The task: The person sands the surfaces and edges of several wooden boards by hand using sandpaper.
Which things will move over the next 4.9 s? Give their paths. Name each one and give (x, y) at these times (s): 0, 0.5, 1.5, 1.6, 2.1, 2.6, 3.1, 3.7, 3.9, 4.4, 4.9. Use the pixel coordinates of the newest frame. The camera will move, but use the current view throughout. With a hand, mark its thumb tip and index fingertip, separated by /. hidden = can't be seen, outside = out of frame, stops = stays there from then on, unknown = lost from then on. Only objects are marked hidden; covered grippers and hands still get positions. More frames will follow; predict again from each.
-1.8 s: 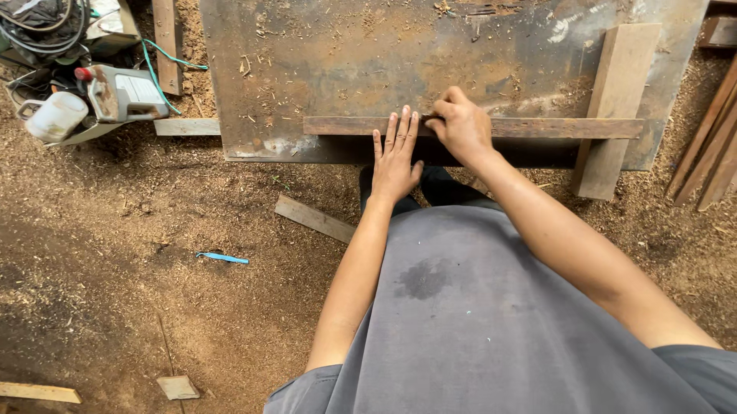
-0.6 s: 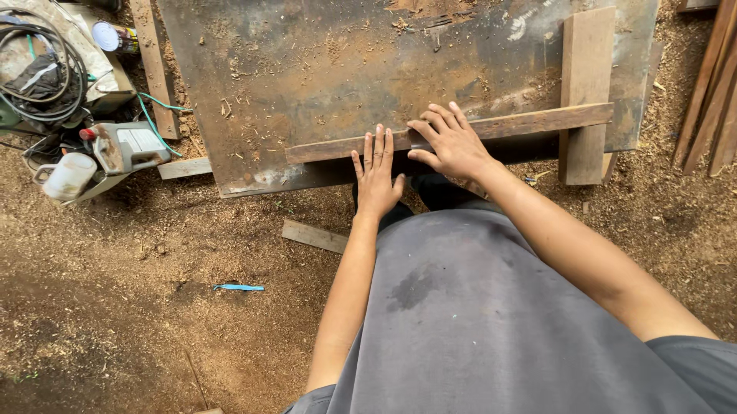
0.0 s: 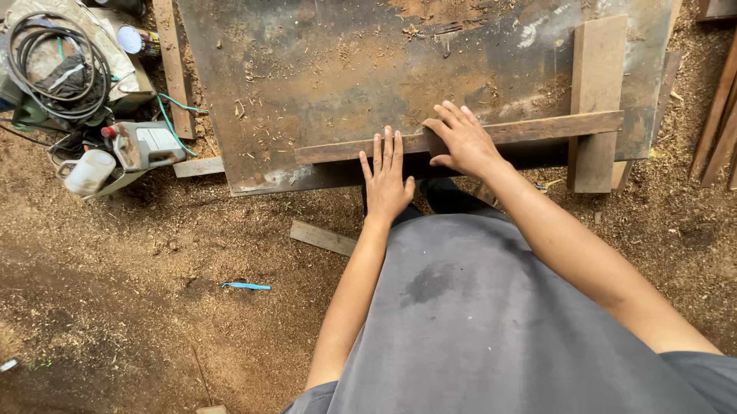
long narrow dark wooden board: (461, 137) (461, 138) (454, 136) (459, 139) (445, 146) (402, 154) stops
dark piece of sandpaper: (435, 141) (495, 135) (515, 138) (519, 140) (496, 146) (449, 153) (480, 150) (491, 147) (472, 150) (471, 151) (455, 149)
left hand: (410, 176)/(396, 130) (437, 155)/(444, 124) (437, 151)/(444, 128) (444, 153)/(451, 125) (456, 156)/(463, 132) (414, 165)/(421, 141) (410, 166)/(422, 142) (407, 167)/(422, 141) (407, 166)/(423, 141) (409, 166)/(422, 142) (413, 162)/(424, 135)
right hand: (433, 164)/(428, 120) (483, 157)/(483, 113) (502, 156)/(504, 107) (506, 161)/(511, 110) (487, 162)/(489, 117) (443, 173)/(438, 130) (470, 167)/(464, 126) (485, 168)/(477, 127) (467, 168)/(457, 131) (469, 169)/(453, 135) (449, 171)/(442, 122)

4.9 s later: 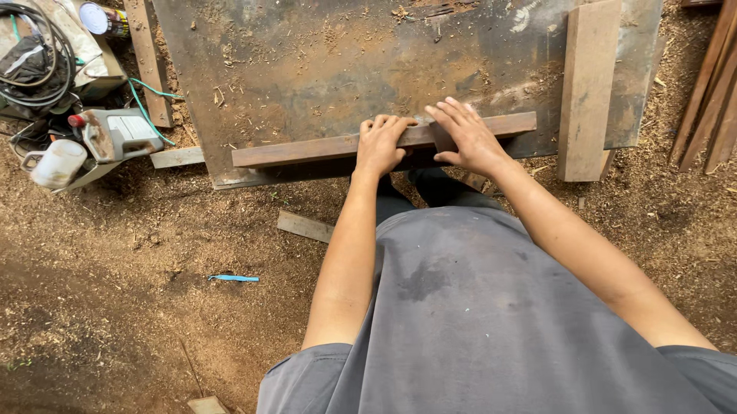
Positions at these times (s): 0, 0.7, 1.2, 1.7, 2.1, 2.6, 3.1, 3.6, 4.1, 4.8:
long narrow dark wooden board: (385, 140) (387, 135) (385, 140) (386, 122) (385, 123) (387, 133) (389, 134) (385, 135) (383, 130) (369, 134)
dark piece of sandpaper: (443, 137) (458, 124) (444, 129) (452, 91) (455, 91) (441, 117) (514, 118) (472, 120) (479, 111) (422, 128)
left hand: (401, 151)/(412, 123) (404, 150)/(413, 102) (402, 149)/(403, 112) (415, 127)/(396, 96) (404, 140)/(407, 97) (405, 154)/(415, 103) (402, 157)/(415, 107) (432, 169)/(447, 130) (410, 173)/(423, 132) (377, 181)/(388, 145)
right hand: (437, 159)/(430, 109) (449, 124)/(458, 129) (435, 138)/(442, 136) (431, 109)/(437, 99) (430, 104)/(439, 94) (424, 131)/(429, 126) (505, 112)/(507, 110) (463, 131)/(466, 125) (469, 125)/(474, 128) (423, 142)/(422, 139)

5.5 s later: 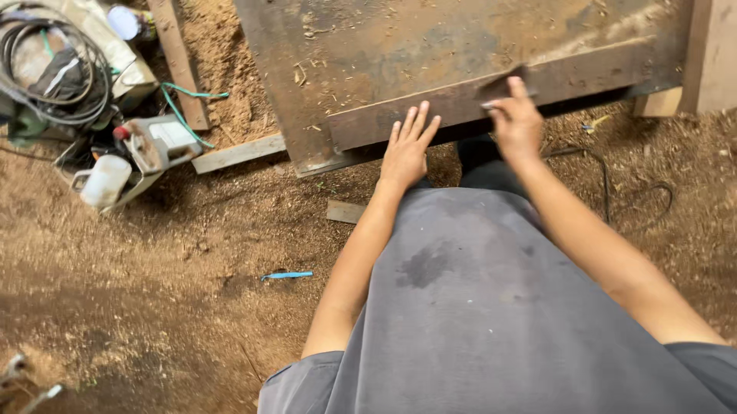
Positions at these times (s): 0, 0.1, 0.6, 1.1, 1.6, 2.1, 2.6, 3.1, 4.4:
long narrow dark wooden board: (489, 97) (496, 96) (505, 97) (482, 102) (462, 91) (500, 86) (488, 93) (480, 95) (491, 91)
dark piece of sandpaper: (502, 90) (473, 97) (484, 105) (494, 96) (457, 86) (400, 112) (392, 114) (399, 114) (396, 104)
left hand: (418, 154)/(439, 117) (418, 156)/(437, 117) (418, 163)/(427, 117) (420, 163)/(424, 116) (399, 149)/(385, 104) (376, 160)/(364, 117) (369, 162)/(362, 119) (362, 156)/(350, 120) (366, 156)/(351, 119)
right hand: (493, 111)/(494, 105) (468, 123)/(469, 117) (478, 128)/(478, 126) (481, 113)/(480, 112) (447, 107)/(454, 102) (393, 128)/(396, 124) (385, 133)/(384, 128) (394, 133)/(391, 127) (386, 121)/(386, 117)

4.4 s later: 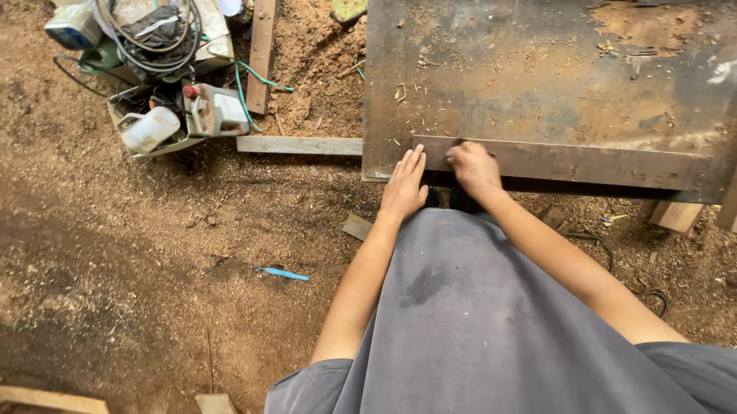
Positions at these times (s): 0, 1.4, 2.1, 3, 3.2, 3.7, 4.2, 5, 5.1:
long narrow dark wooden board: (558, 162) (558, 157) (559, 160) (564, 156) (564, 159) (576, 153) (582, 146) stops
dark piece of sandpaper: (465, 148) (478, 153) (451, 150) (459, 155) (512, 151) (518, 150) (499, 136) (512, 124) (511, 125)
left hand: (423, 186)/(422, 149) (431, 185)/(434, 159) (426, 186)/(425, 155) (431, 180)/(439, 141) (439, 181)/(444, 139) (450, 172)/(457, 135) (456, 152)/(443, 132) (446, 155)/(453, 118) (458, 159)/(467, 125)
right hand: (451, 160)/(452, 157) (467, 166)/(470, 160) (446, 161)/(448, 157) (454, 166)/(454, 161) (495, 164)/(499, 161) (509, 161)/(512, 154) (495, 134)/(498, 134) (501, 136)/(504, 132) (494, 141)/(498, 136)

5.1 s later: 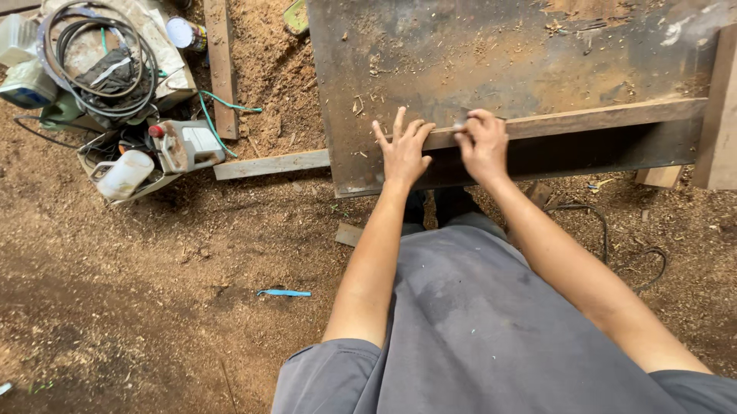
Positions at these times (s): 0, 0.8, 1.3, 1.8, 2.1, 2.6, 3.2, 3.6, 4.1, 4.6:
long narrow dark wooden board: (544, 125) (530, 134) (529, 133) (533, 134) (526, 133) (532, 145) (526, 143) (523, 139) (504, 136) (516, 131)
dark piece of sandpaper: (470, 120) (465, 144) (456, 141) (464, 142) (431, 149) (402, 150) (422, 154) (499, 140) (567, 128) (569, 123)
left hand: (425, 159)/(428, 125) (409, 168)/(416, 139) (405, 168)/(408, 138) (404, 169)/(406, 131) (400, 173)/(396, 132) (405, 164)/(390, 129) (400, 178)/(392, 135) (443, 170)/(449, 126) (481, 164)/(482, 119) (493, 159)/(495, 119)
right hand: (456, 137)/(460, 132) (466, 162)/(465, 123) (455, 161)/(452, 124) (461, 162)/(458, 125) (434, 167)/(427, 131) (407, 169)/(396, 140) (429, 172)/(418, 138) (493, 160)/(491, 122) (568, 144)/(563, 109) (570, 140)/(563, 107)

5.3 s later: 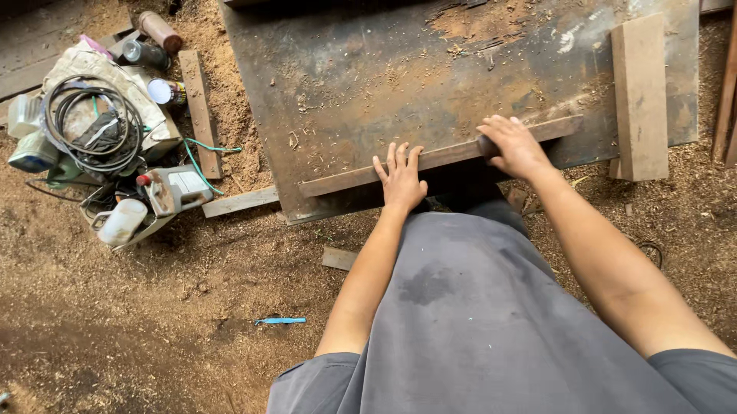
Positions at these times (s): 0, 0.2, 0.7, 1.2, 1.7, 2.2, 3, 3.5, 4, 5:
long narrow dark wooden board: (442, 156) (452, 155) (442, 155) (448, 153) (447, 154) (452, 150) (480, 149) (505, 139) (513, 137) (455, 157)
dark piece of sandpaper: (487, 146) (477, 149) (536, 138) (547, 139) (560, 135) (576, 122) (612, 102) (637, 85) (642, 90) (541, 130)
left hand: (421, 186)/(419, 149) (435, 177)/(440, 140) (494, 161)/(498, 131) (497, 158)/(505, 131) (495, 157)/(501, 129) (500, 154)/(505, 127) (570, 139)/(587, 113) (592, 126)/(611, 92) (602, 121)/(617, 90) (509, 160)/(511, 126)
right hand: (490, 164)/(477, 129) (482, 165)/(469, 131) (537, 156)/(530, 118) (545, 161)/(549, 118) (551, 151)/(561, 125) (573, 122)/(565, 109) (623, 107)/(602, 102) (654, 85)/(628, 71) (652, 93)/(630, 75) (545, 144)/(536, 127)

